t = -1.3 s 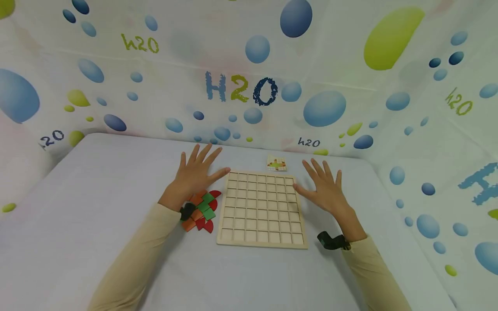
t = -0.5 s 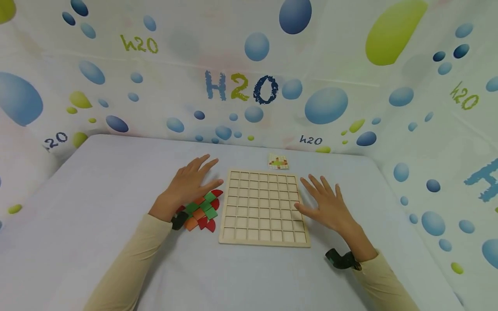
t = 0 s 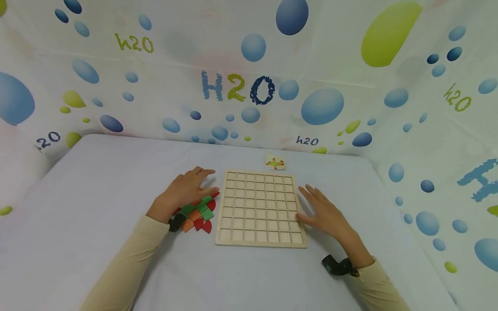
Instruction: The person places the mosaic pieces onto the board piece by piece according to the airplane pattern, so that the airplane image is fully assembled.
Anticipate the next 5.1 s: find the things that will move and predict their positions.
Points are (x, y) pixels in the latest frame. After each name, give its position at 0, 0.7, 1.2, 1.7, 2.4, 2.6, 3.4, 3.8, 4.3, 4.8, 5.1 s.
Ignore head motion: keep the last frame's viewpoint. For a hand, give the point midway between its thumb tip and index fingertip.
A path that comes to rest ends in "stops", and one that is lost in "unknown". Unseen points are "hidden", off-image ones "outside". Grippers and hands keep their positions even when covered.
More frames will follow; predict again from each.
red quarter-circle mosaic piece: (215, 194) (215, 194) (215, 193) (214, 193) (215, 192) (217, 190) (216, 195) (215, 194) (217, 192) (223, 189) (228, 188)
left hand: (209, 182) (207, 195) (207, 195) (206, 193) (208, 193) (209, 191) (208, 195) (207, 196) (209, 193) (216, 192) (220, 191)

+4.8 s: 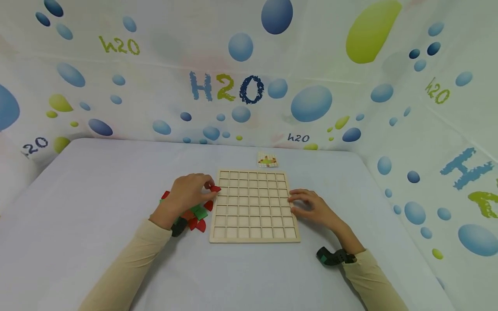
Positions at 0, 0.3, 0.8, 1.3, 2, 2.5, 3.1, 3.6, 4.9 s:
red quarter-circle mosaic piece: (216, 188) (221, 187) (230, 185) (241, 186) (254, 188) (259, 190) (267, 194) (273, 194) (282, 194)
left hand: (208, 191) (213, 190) (222, 188) (234, 189) (246, 191) (252, 192) (261, 196) (267, 196) (275, 194)

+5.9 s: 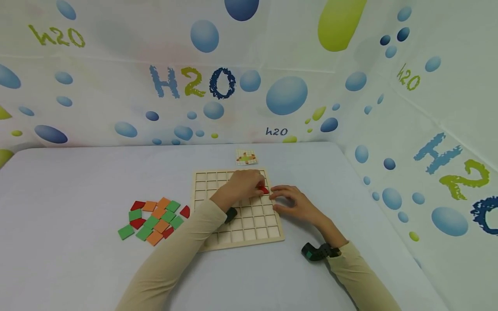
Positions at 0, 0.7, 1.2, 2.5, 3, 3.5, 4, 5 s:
left hand: (256, 192) (253, 191) (249, 193) (218, 190) (202, 186) (190, 187) (175, 187) (158, 199)

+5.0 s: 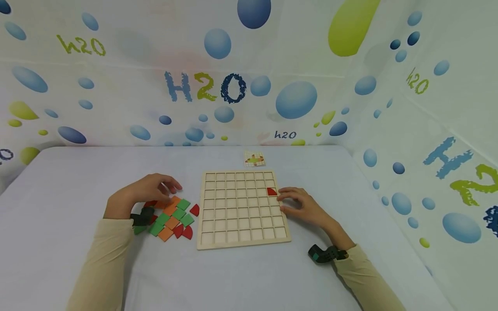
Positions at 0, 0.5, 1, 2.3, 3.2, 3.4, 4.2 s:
orange square mosaic piece: (174, 200) (179, 197) (180, 196) (193, 189) (212, 193) (219, 195) (237, 200)
left hand: (172, 195) (175, 195) (174, 198) (187, 192) (206, 196) (212, 198) (231, 202)

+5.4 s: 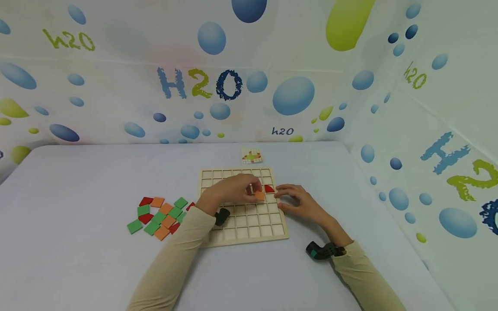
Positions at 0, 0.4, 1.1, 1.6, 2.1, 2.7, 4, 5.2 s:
orange square mosaic piece: (260, 195) (264, 195) (265, 197) (271, 197) stops
left hand: (254, 197) (259, 196) (260, 196) (265, 197) (263, 198) (254, 198) (224, 193) (196, 198)

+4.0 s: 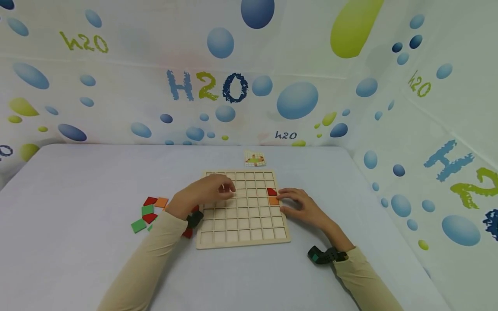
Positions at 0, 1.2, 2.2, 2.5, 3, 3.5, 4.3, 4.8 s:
red quarter-circle mosaic piece: (195, 209) (195, 209) (195, 205) (195, 204) (194, 201) (194, 198) (205, 198) (217, 201)
left hand: (227, 195) (200, 198) (192, 206) (191, 206) (189, 204) (187, 201) (199, 201) (212, 203)

